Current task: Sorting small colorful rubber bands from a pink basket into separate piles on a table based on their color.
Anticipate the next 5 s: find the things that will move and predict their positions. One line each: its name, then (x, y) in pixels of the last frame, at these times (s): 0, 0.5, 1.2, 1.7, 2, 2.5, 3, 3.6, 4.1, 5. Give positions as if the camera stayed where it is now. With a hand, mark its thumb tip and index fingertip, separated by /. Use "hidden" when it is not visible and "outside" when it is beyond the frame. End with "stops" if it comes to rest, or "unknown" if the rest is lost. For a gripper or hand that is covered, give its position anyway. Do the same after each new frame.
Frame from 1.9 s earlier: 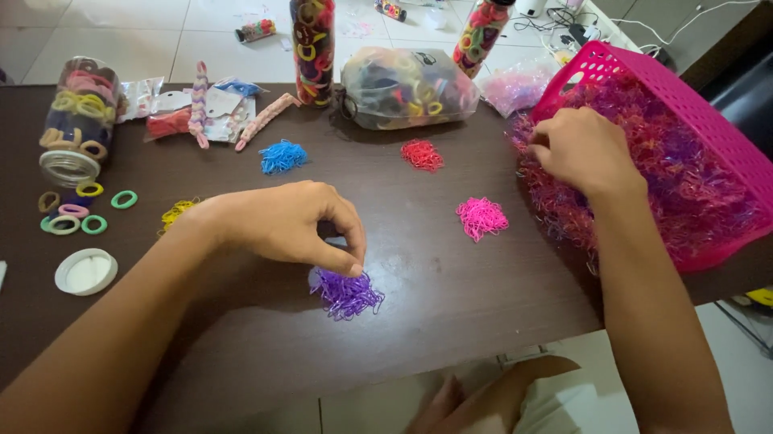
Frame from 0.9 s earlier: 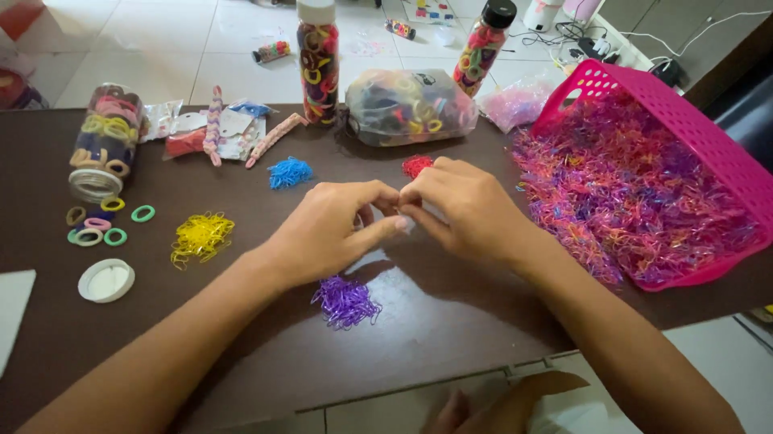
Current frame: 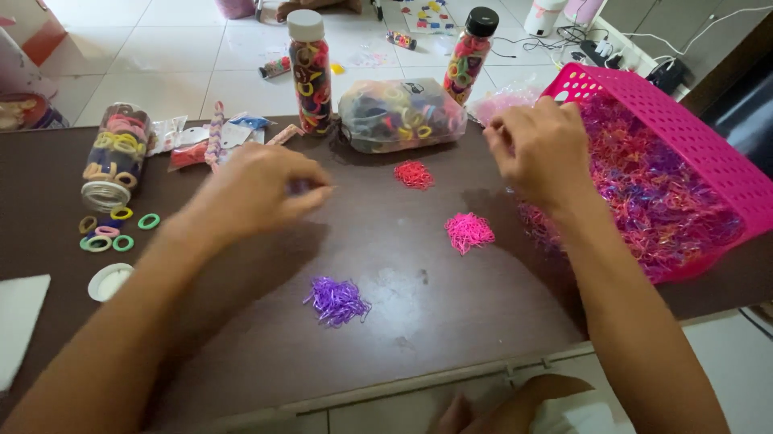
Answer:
small yellow rubber band: (332, 188) (221, 218) hidden hidden hidden hidden hidden hidden hidden hidden
small blue rubber band: hidden hidden hidden hidden hidden hidden hidden (443, 165) (386, 200) (281, 173)
left hand: (319, 192)/(322, 189) (193, 214)/(212, 212) (245, 222)/(226, 213) (271, 238)/(242, 225) (340, 255)/(309, 252) (338, 253)/(306, 253) (337, 253)/(307, 252) (344, 230)/(340, 213) (374, 203)/(377, 200) (270, 176)/(265, 172)
right hand: (491, 129)/(499, 127) (497, 138)/(510, 140) (503, 142)/(513, 141) (535, 136)/(529, 135) (521, 152)/(523, 147) (511, 139)/(513, 136) (513, 139)/(515, 135) (449, 170)/(445, 160) (395, 201)/(391, 199) (539, 151)/(532, 144)

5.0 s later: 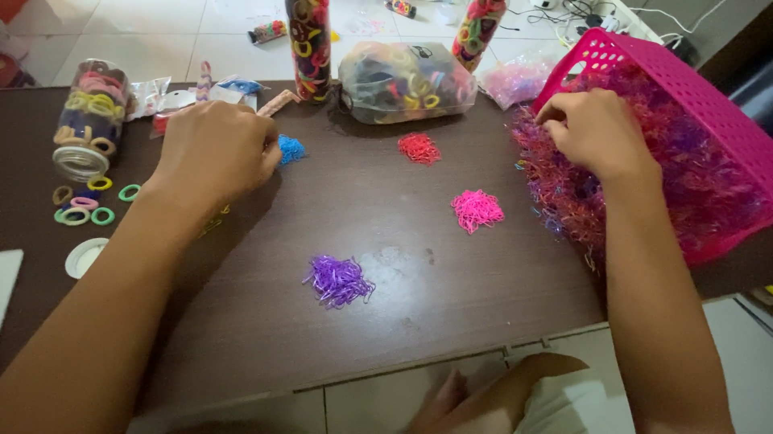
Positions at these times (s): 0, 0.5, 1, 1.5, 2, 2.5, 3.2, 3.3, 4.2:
small red rubber band: hidden hidden hidden (501, 157) (501, 157) (501, 157) (498, 151) (495, 147) (435, 139)
left hand: (267, 146)/(261, 142) (297, 144)/(286, 127) (350, 200)/(339, 193) stops
right hand: (552, 126)/(544, 119) (535, 135)/(522, 120) (513, 143)/(516, 118) (532, 143)/(522, 134) (528, 135)/(532, 126) (529, 140)/(534, 127) (509, 147)/(512, 134) (504, 145)/(505, 134) (440, 142)/(441, 131)

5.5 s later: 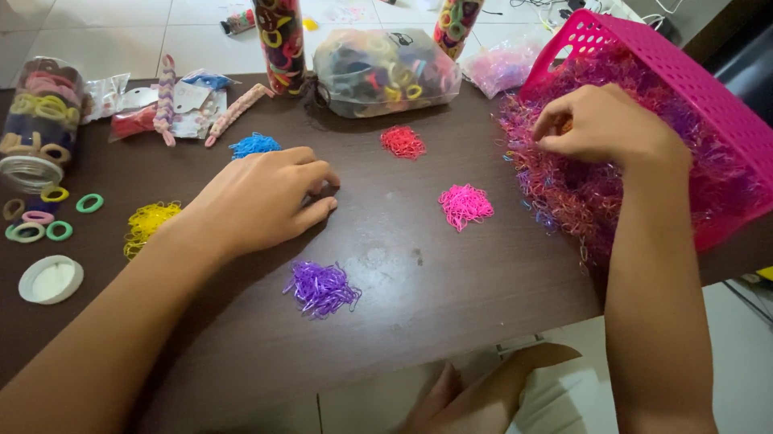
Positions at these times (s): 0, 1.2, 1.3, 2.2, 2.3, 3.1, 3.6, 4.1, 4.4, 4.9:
right hand: (552, 148)/(538, 135) (539, 122)/(539, 114) (539, 119)/(538, 112) (487, 141)/(482, 131) (483, 139)/(480, 133) (537, 133)/(521, 116) (540, 120)/(528, 113) (513, 107)/(513, 97) (510, 105)/(510, 103) (482, 114)/(473, 107)

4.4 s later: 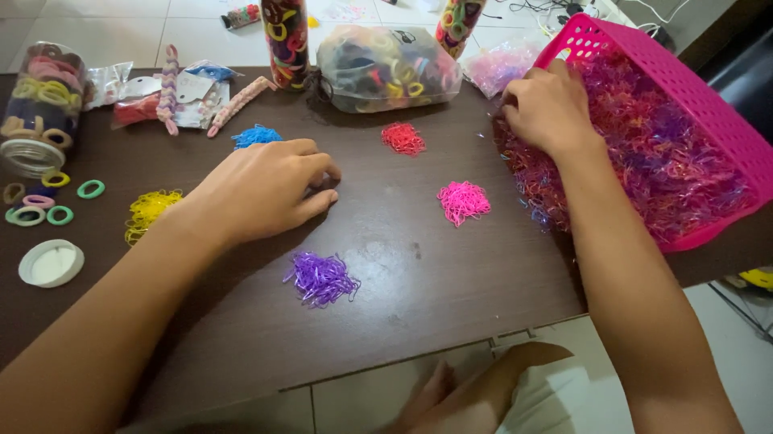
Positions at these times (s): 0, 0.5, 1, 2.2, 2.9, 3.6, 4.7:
small purple rubber band: hidden (471, 108) (383, 174) (361, 302) hidden hidden hidden
left hand: (329, 195)/(326, 181) (330, 195)/(328, 182) (375, 183)/(374, 172) (354, 300)/(350, 293) (348, 314)/(347, 291) (358, 301)/(354, 281) (208, 25)/(226, 49)
right hand: (509, 105)/(509, 103) (482, 113)/(474, 105) (390, 175)/(393, 159) (487, 96)/(486, 91) (519, 126)/(514, 120) (506, 128)/(516, 118) (521, 126)/(517, 115)

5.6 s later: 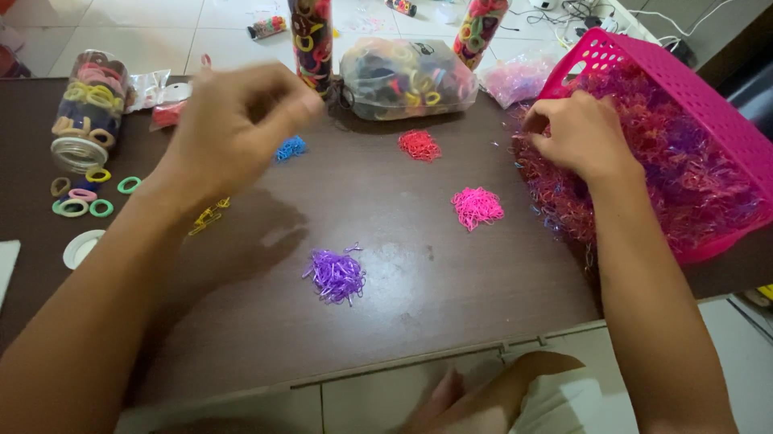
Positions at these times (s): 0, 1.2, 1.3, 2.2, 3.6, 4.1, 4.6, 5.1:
left hand: (311, 104)/(314, 111) (378, 262)/(358, 260) (378, 263)/(358, 261) (364, 308)/(361, 276) (425, 293)/(383, 267) (424, 294)/(381, 266) (421, 291)/(380, 269) (420, 289)/(379, 267)
right hand: (533, 138)/(533, 124) (524, 140)/(527, 135) (525, 140)/(527, 135) (524, 139)/(523, 131) (555, 128)/(540, 124) (530, 167)/(530, 157) (540, 146)/(537, 137) (538, 149)/(528, 134)

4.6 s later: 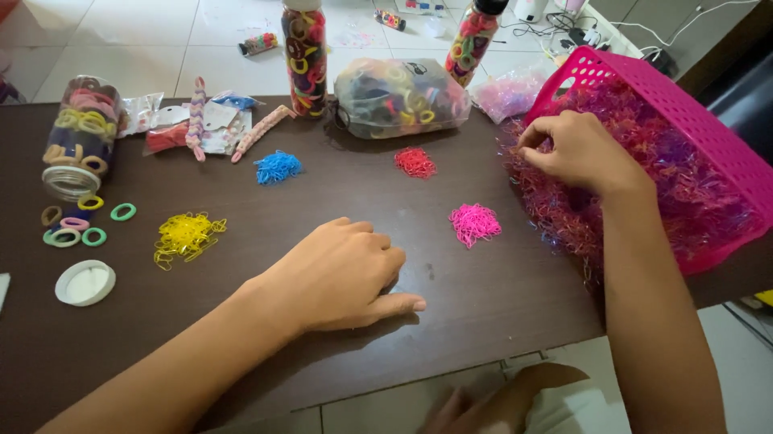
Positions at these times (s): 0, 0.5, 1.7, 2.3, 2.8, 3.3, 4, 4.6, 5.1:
small yellow rubber band: hidden (517, 149) (324, 195) hidden hidden hidden hidden hidden hidden
small blue rubber band: hidden hidden hidden hidden hidden (517, 159) (374, 181) (278, 151) hidden
left hand: (418, 303)/(376, 283) (417, 302)/(375, 280) (300, 199)/(291, 192) (271, 204)/(255, 189) (356, 259)/(317, 254) (358, 259)/(318, 255) (351, 188)/(359, 180) (270, 144)/(269, 143) (273, 145)/(274, 142)
right hand: (530, 156)/(527, 146) (528, 158)/(518, 144) (418, 171)/(421, 165) (545, 116)/(547, 111) (533, 185)/(517, 174) (538, 164)/(524, 153) (418, 191)/(415, 177) (496, 128)/(493, 124) (540, 123)/(540, 121)

